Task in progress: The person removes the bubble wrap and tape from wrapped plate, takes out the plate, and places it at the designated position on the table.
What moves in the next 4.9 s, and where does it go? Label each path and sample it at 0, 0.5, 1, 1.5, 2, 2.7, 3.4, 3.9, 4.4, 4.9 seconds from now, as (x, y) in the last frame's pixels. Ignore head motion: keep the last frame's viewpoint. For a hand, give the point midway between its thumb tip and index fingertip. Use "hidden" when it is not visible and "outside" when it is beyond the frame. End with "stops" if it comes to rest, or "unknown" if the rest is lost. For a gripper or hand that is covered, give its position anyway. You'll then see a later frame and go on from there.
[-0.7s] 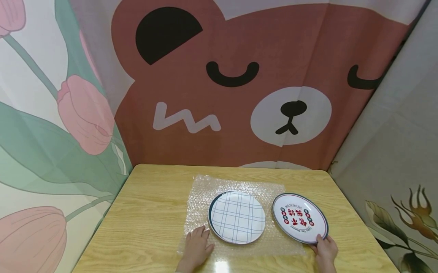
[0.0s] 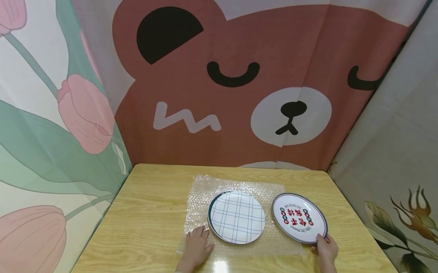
right hand: (326, 237) (327, 240) (327, 239) (329, 237) (326, 233) (319, 227) (313, 223) (305, 221) (297, 219) (291, 218)

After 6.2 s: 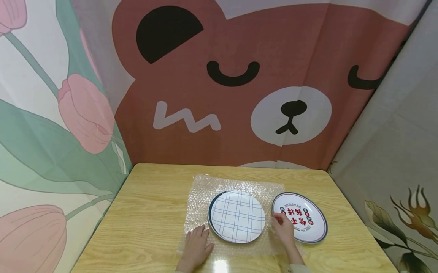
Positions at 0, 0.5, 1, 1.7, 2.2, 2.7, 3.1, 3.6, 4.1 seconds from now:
right hand: (275, 217) (271, 217) (267, 217) (265, 217) (261, 220) (260, 220) (260, 220) (261, 220) (264, 220)

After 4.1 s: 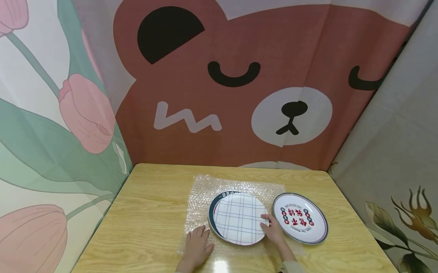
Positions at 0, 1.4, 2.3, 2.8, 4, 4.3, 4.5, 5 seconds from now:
white plate with blue plaid pattern: (241, 218) (243, 220) (243, 219) (245, 218) (253, 217) (257, 217) (257, 217) (261, 216)
right hand: (264, 221) (267, 220) (267, 219) (269, 219) (278, 219) (279, 217) (282, 219) (286, 219)

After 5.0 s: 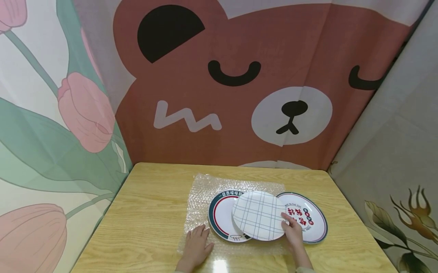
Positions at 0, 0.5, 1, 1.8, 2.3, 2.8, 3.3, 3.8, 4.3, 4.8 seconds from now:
white plate with blue plaid pattern: (261, 215) (264, 215) (269, 215) (275, 215) (278, 215) (280, 215) (284, 215) (290, 215) (293, 216) (296, 217)
right hand: (286, 219) (289, 219) (294, 220) (300, 222) (302, 222) (305, 221) (308, 222) (312, 223) (315, 225) (319, 226)

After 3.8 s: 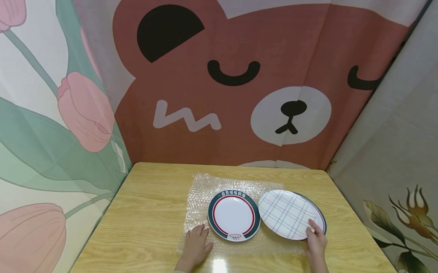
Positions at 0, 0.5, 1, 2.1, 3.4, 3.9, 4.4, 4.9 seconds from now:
white plate with blue plaid pattern: (289, 215) (292, 215) (295, 216) (298, 219) stops
right hand: (311, 222) (314, 224) (318, 225) (321, 229) (323, 231) (331, 235) (325, 235) (320, 238)

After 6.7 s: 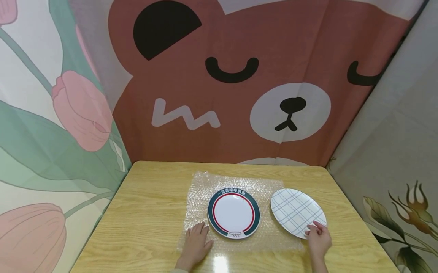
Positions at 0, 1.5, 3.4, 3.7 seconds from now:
right hand: (317, 225) (281, 222) (264, 220) (263, 221)

